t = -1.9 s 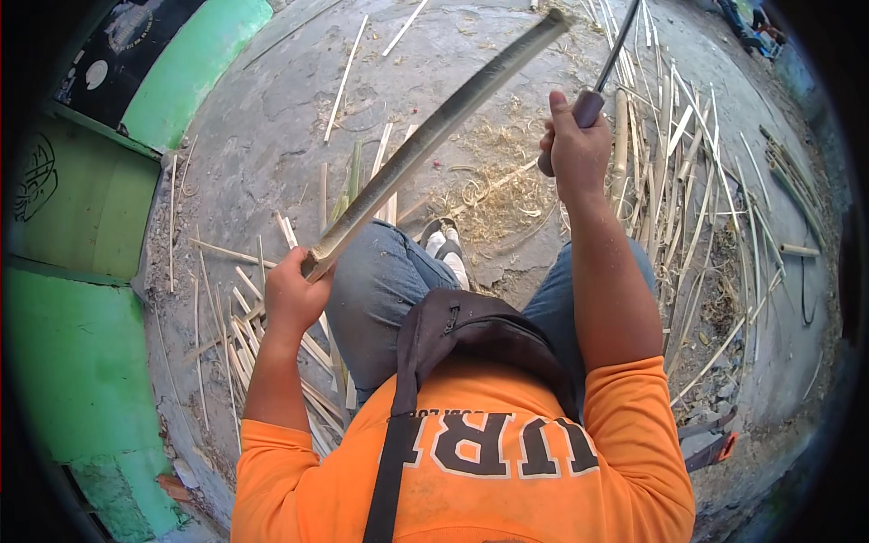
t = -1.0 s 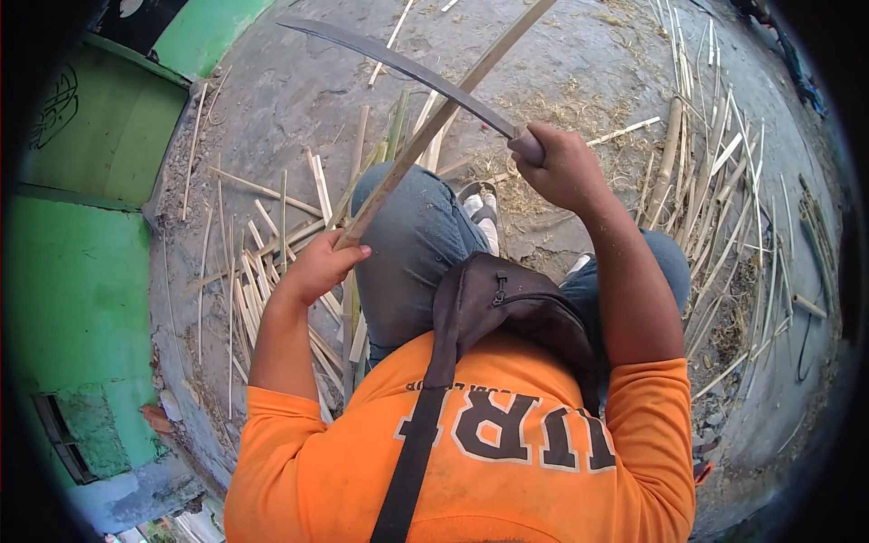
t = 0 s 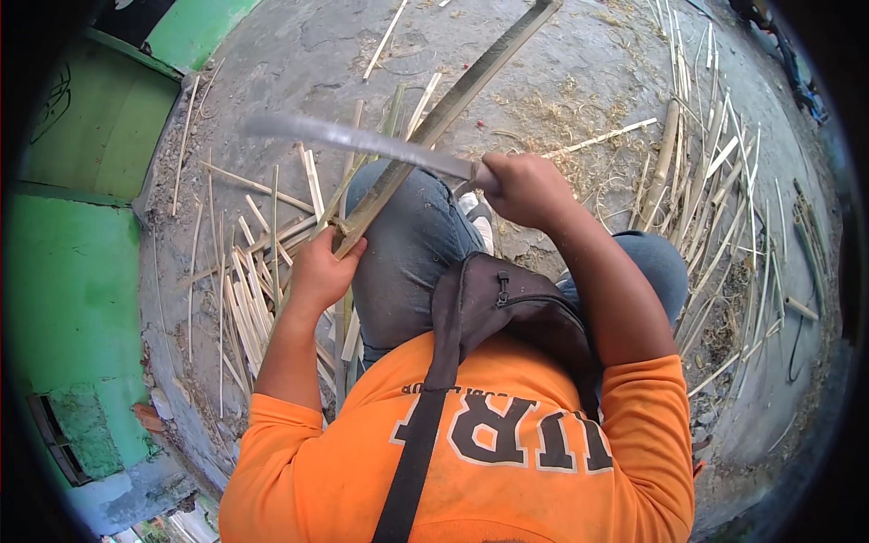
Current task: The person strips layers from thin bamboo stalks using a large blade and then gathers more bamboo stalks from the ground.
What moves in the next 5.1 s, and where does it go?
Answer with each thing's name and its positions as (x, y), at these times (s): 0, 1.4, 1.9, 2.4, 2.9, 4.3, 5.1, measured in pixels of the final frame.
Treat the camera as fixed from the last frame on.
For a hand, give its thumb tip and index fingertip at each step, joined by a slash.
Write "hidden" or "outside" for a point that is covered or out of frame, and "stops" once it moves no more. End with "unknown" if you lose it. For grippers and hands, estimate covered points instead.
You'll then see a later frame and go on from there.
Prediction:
machete: (377, 144) (440, 96) (580, 31) (584, 35) (591, 51) (621, 68) (605, 96)
wide split bamboo piece: (437, 119) (451, 116) (465, 120) (477, 128) (483, 140) (495, 143) (500, 153)
right hand: (494, 181)/(498, 171) (550, 144)/(550, 138) (633, 111)/(631, 109) (645, 111)/(643, 107) (651, 122)/(648, 115) (683, 154)/(682, 148) (670, 181)/(668, 170)

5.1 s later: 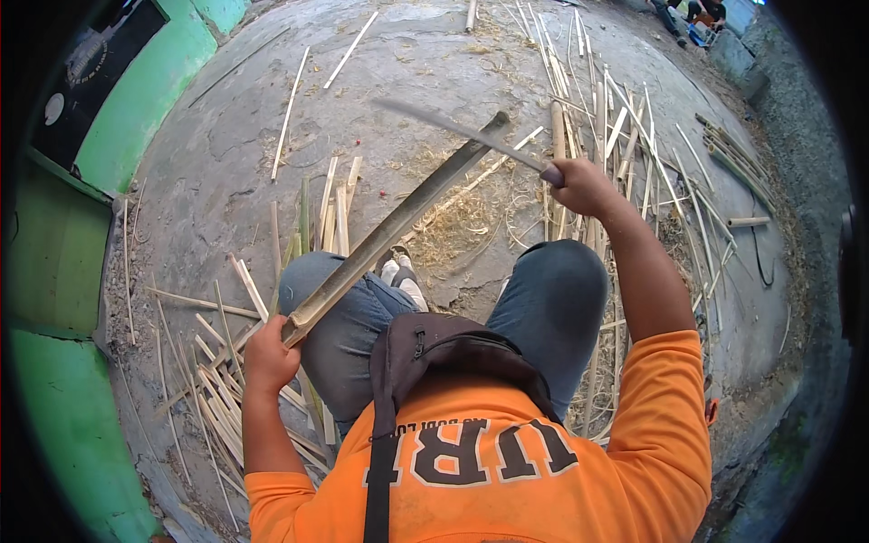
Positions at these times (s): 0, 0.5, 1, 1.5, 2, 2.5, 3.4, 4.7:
machete: (472, 134) (412, 177) (419, 178) (435, 183) (440, 185) (532, 139) (552, 89) (532, 76)
wide split bamboo piece: (396, 221) (398, 222) (401, 228) (404, 229) (405, 227) (395, 200) (417, 210) (416, 237)
left hand: (300, 333)/(289, 322) (298, 333)/(289, 321) (292, 342)/(290, 320) (297, 335)/(291, 322) (296, 335)/(292, 321) (304, 331)/(293, 322) (300, 339)/(290, 328) (287, 346)/(283, 329)
right hand: (555, 184)/(551, 175) (516, 185)/(512, 184) (527, 187)/(525, 185) (545, 185)/(542, 182) (550, 183)/(548, 179) (590, 199)/(589, 188) (581, 196)/(592, 189) (543, 135)/(550, 129)

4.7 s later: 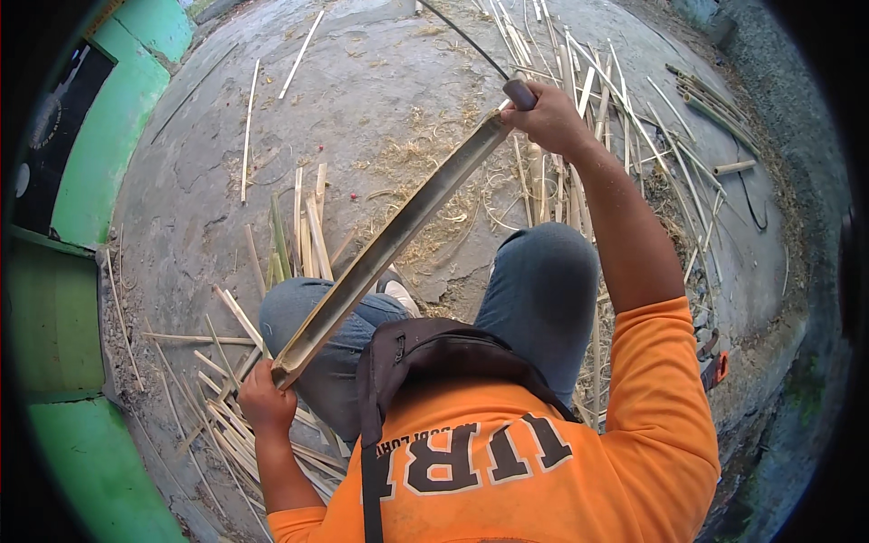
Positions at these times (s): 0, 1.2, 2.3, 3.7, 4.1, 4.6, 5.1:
machete: (482, 52) (411, 57) (593, 258) (610, 247) (655, 288) (620, 235) (624, 244)
wide split bamboo piece: (391, 239) (376, 245) (594, 157) stops
left hand: (281, 375)/(273, 360) (239, 372)/(234, 354) (380, 238)/(375, 227) (371, 240)/(368, 234) (380, 242)/(377, 231) (324, 205)/(322, 193) (267, 234)/(265, 226)
right hand: (503, 113)/(510, 105) (512, 125)/(516, 119) (593, 292)/(596, 293) (640, 314)/(643, 314) (656, 355)/(661, 350) (626, 309)/(627, 306) (620, 287)/(623, 289)

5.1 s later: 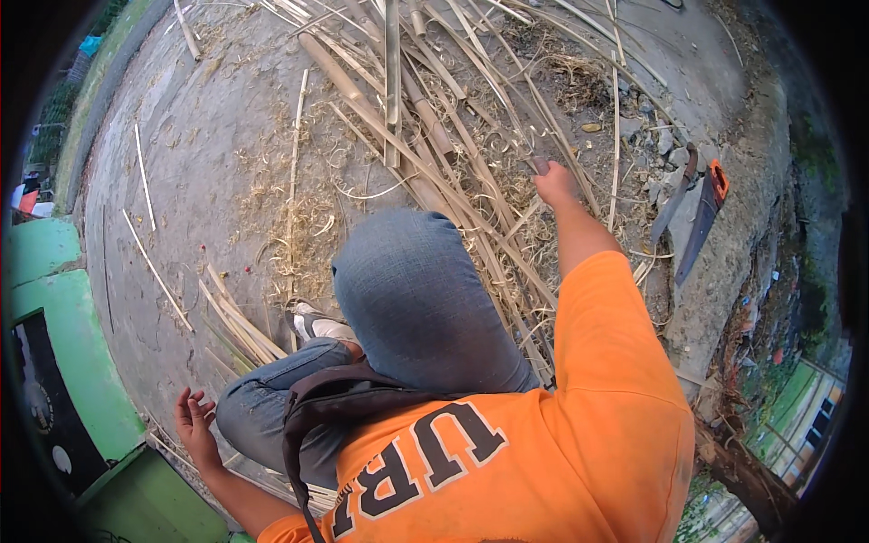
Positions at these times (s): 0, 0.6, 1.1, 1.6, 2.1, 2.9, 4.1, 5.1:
machete: (513, 119) (517, 127) (521, 125) (547, 119) (648, 156) (363, 39) (150, 49) (181, 401)
long thin bamboo strip: hidden hidden hidden (563, 132) (635, 165) (299, 127) (152, 283) (178, 346)
left hand: (190, 397)/(189, 386) (193, 416)/(191, 407) (191, 419)/(189, 410) (189, 423)/(189, 413) (180, 400)/(180, 387) (139, 312)/(72, 305) (138, 395)/(131, 406) (255, 471)/(276, 467)
right hand: (539, 169)/(545, 167) (548, 184)/(553, 177) (557, 180)/(561, 175) (616, 171)/(618, 165) (712, 247)/(715, 237) (630, 200)/(613, 150) outside (214, 366)/(210, 332)

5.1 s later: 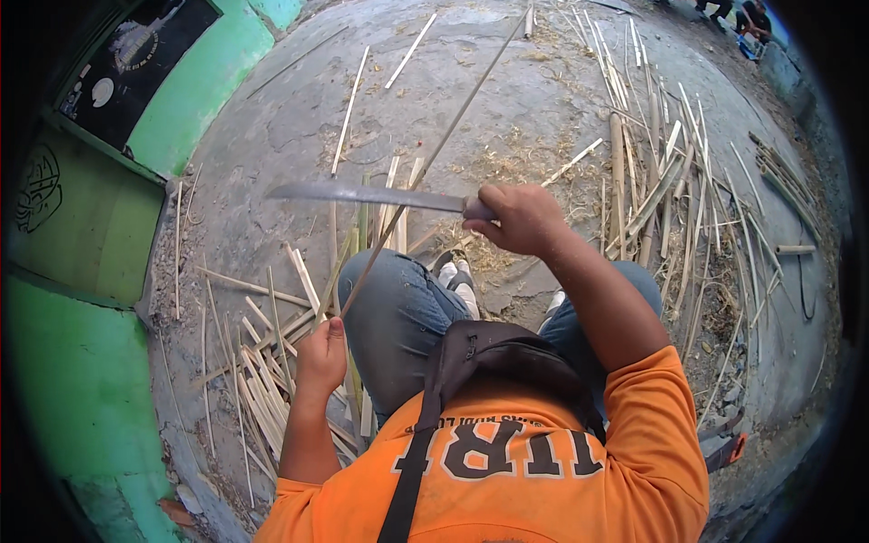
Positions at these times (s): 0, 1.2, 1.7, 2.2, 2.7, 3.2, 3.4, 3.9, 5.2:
machete: (383, 195) (403, 188) (417, 163) (428, 144) (446, 124) (388, 196) (447, 137) (417, 187) (473, 123)
long thin bamboo strip: (424, 170) (418, 202) (425, 208) (430, 207) (430, 197) (425, 190) (434, 203) (435, 207) (447, 207)
left hand: (339, 314)/(341, 331) (346, 333)/(340, 352) (345, 334)/(337, 353) (346, 336)/(337, 352) (345, 337)/(338, 351) (347, 338)/(341, 348) (349, 338)/(337, 348) (350, 337)/(334, 343) (346, 335)/(330, 344)
right hand: (469, 220)/(493, 201) (479, 222)/(498, 209) (481, 209)/(503, 200) (490, 193)/(511, 184) (494, 187)/(517, 180) (483, 199)/(499, 197) (515, 177)/(528, 177) (506, 194)/(513, 190) (536, 165)/(543, 170)

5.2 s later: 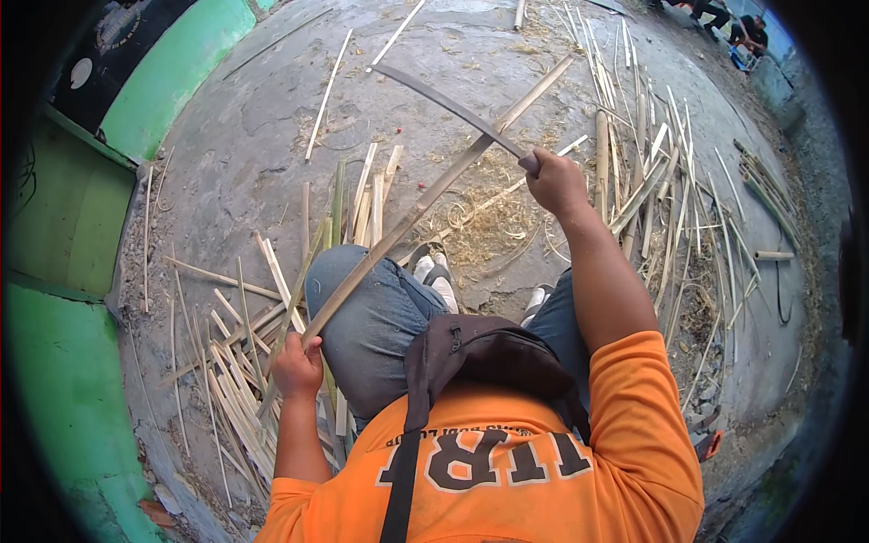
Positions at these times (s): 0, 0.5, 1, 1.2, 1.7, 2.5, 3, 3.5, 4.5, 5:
machete: (462, 111) (409, 138) (393, 180) (498, 85) (419, 140) (470, 84) (372, 222) (376, 183) (521, 77) (461, 117)
long thin bamboo strip: (428, 198) (430, 186) (428, 187) (434, 195) (435, 186) (428, 166) (404, 174) (393, 176) (432, 188) (424, 191)
right hand: (526, 159)/(533, 164) (511, 160)/(522, 164) (499, 176)/(510, 178) (548, 154)/(552, 154) (518, 157)/(529, 162) (548, 147)/(552, 145) (487, 206)/(489, 203) (485, 197)/(491, 196) (562, 148)/(566, 142) (541, 161)/(542, 162)

